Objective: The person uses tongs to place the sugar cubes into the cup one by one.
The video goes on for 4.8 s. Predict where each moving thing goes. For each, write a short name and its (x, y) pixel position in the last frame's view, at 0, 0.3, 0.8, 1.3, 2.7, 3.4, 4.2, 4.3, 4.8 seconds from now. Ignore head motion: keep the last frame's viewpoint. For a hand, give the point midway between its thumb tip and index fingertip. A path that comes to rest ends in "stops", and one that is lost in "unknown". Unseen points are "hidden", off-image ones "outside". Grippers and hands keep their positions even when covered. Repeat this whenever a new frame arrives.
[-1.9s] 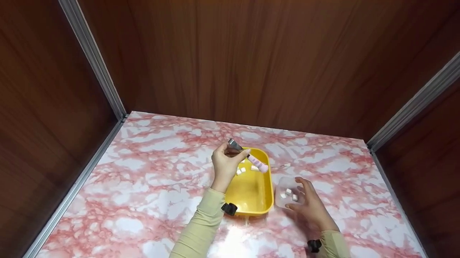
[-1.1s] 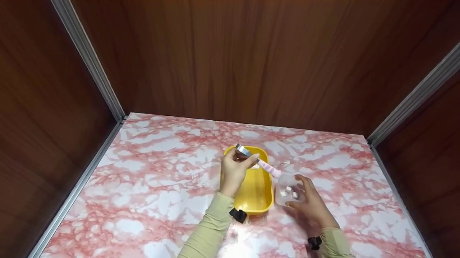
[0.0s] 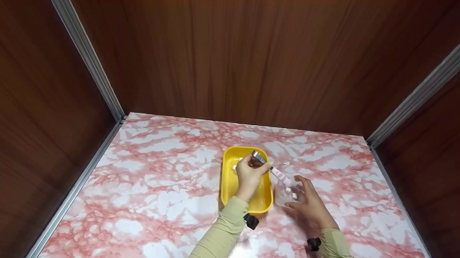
metal tongs with pink tips: (272, 168) (274, 171) (276, 173) (277, 175) (271, 171) (259, 168) (249, 162) (247, 161) (244, 156)
left hand: (271, 159) (275, 162) (276, 165) (277, 166) (267, 160) (256, 153) (245, 147) (244, 146) (242, 143)

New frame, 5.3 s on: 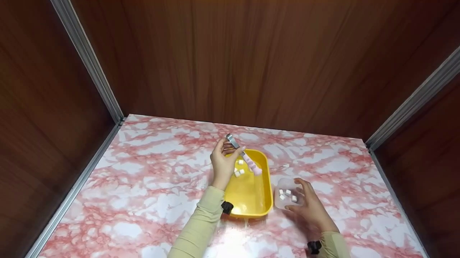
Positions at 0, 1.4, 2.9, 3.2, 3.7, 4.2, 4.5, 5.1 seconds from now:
metal tongs with pink tips: (243, 154) (246, 152) (250, 157) (252, 158) (251, 158) (249, 157) stops
left hand: (242, 141) (247, 139) (256, 145) (257, 146) (256, 148) stops

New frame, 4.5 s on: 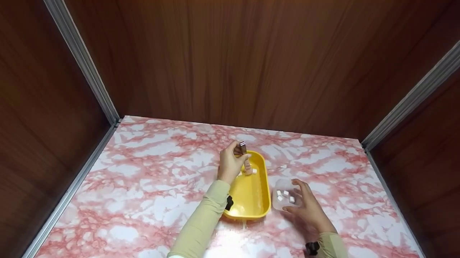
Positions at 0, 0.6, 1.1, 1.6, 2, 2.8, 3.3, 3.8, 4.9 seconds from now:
metal tongs with pink tips: (246, 158) (245, 157) (245, 157) (245, 157) (246, 156) (250, 154) (254, 158) (259, 161) (269, 172)
left hand: (251, 149) (250, 149) (250, 149) (250, 149) (249, 147) (250, 145) (254, 148) (259, 152) (269, 161)

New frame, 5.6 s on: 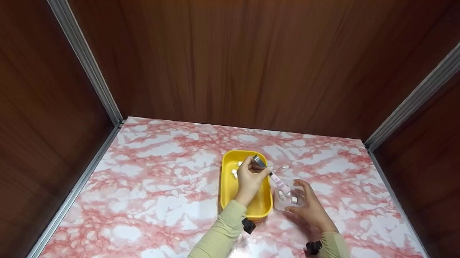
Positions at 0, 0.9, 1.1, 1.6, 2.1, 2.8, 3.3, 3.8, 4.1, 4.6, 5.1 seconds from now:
metal tongs with pink tips: (272, 174) (273, 176) (273, 175) (268, 170) (254, 162) (244, 156) (239, 153) (237, 151) stops
left hand: (270, 162) (271, 165) (271, 163) (264, 157) (250, 150) (240, 146) (236, 143) stops

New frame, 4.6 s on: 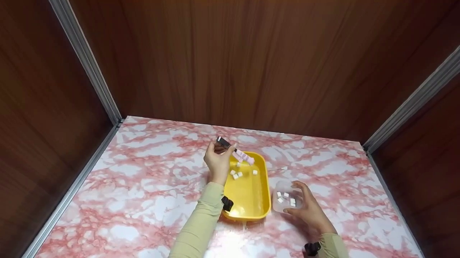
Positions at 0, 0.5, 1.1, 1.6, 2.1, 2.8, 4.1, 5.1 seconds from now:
metal tongs with pink tips: (235, 150) (234, 151) (235, 154) (237, 156) (238, 157) (238, 158) (237, 158) (242, 159)
left hand: (234, 142) (232, 142) (235, 145) (240, 148) (242, 150) stops

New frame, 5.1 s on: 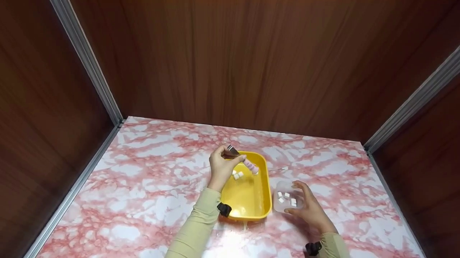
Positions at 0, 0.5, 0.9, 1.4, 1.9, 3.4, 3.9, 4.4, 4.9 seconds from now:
metal tongs with pink tips: (243, 159) (246, 160) (248, 161) (256, 164) (265, 172) (274, 185) (275, 186) (275, 185) (273, 180)
left hand: (243, 152) (245, 153) (247, 154) (255, 157) (265, 165) (273, 178) (274, 179) (274, 176) (270, 171)

